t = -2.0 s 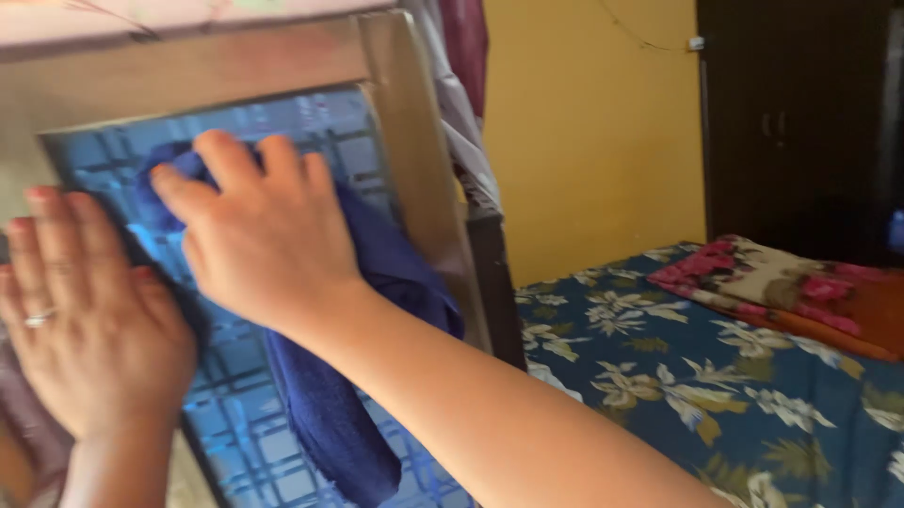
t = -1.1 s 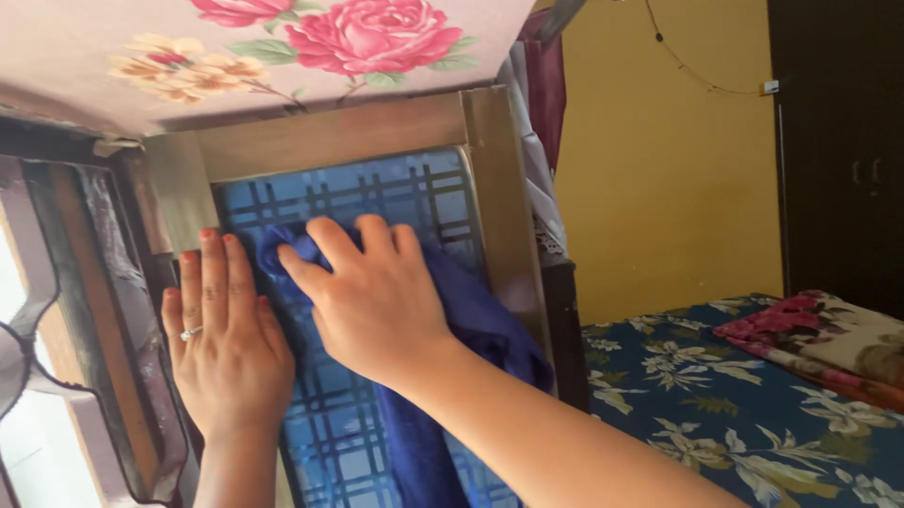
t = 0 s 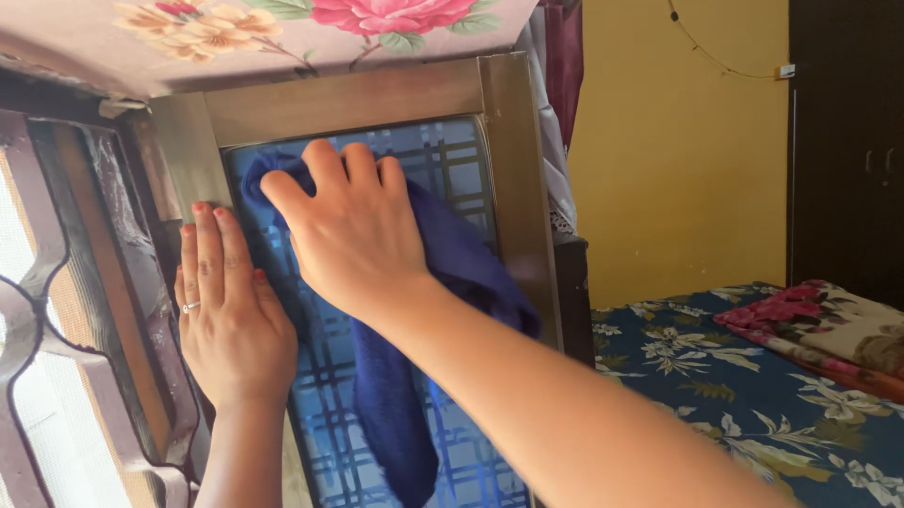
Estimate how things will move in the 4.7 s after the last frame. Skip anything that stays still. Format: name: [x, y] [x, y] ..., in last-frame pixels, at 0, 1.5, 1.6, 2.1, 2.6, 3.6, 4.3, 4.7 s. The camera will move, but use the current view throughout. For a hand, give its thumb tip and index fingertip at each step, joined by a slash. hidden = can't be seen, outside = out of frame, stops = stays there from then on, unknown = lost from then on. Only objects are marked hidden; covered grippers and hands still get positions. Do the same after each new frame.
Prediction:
blue cleaning cloth: [441, 257] [492, 228] [457, 218] [480, 229] [473, 230] [434, 253] [446, 274] [451, 244]
right hand: [299, 217]/[282, 189] [341, 172]/[326, 158] [300, 187]/[284, 174] [331, 184]/[312, 166] [321, 207]/[301, 187] [282, 222]/[280, 215] [290, 244]/[283, 231] [299, 222]/[284, 203]

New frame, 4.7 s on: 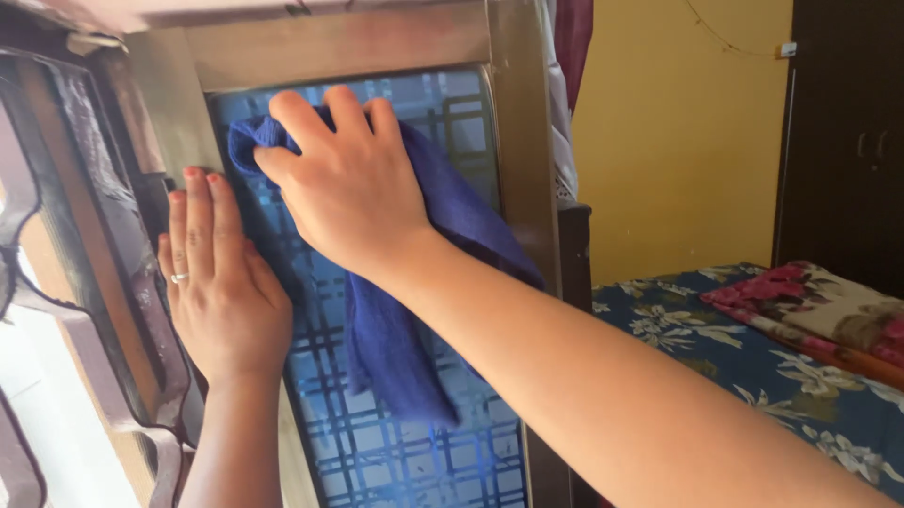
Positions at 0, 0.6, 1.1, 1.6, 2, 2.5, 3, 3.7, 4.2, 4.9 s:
blue cleaning cloth: [442, 212] [449, 228] [447, 206] [449, 196] [451, 273] [459, 249] [515, 232] [533, 183] [551, 191] [570, 229]
left hand: [245, 245]/[212, 177] [241, 248]/[209, 180] [244, 250]/[211, 184] [241, 251]/[211, 184] [246, 247]/[214, 182] [247, 251]/[215, 177] [357, 167]/[321, 107] [369, 197]/[343, 131] [376, 207]/[354, 134] [423, 165]/[395, 123]
right hand: [284, 183]/[268, 162] [292, 181]/[282, 171] [290, 168]/[277, 157] [286, 172]/[277, 157] [287, 255]/[279, 238] [296, 235]/[288, 218] [364, 184]/[359, 174] [371, 135]/[370, 128] [399, 136]/[393, 127] [438, 162]/[435, 148]

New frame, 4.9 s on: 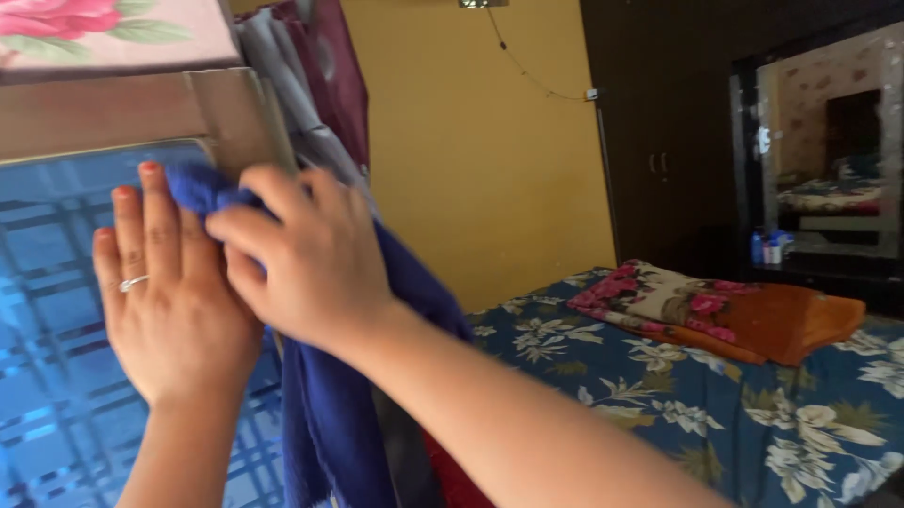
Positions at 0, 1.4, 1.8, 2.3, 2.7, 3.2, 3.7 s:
blue cleaning cloth: [395, 289] [325, 379] [317, 328] [318, 352] [327, 360] [330, 333] [326, 310]
left hand: [229, 244]/[185, 202] [250, 240]/[215, 185] [246, 246]/[208, 184] [241, 248]/[210, 211] [246, 247]/[212, 210] [228, 230]/[171, 162] [177, 184]/[144, 109]
right hand: [235, 241]/[227, 228] [241, 227]/[235, 210] [219, 170]/[220, 158] [217, 211]/[213, 189] [230, 221]/[222, 207] [226, 188]/[219, 175] [223, 164]/[215, 145]

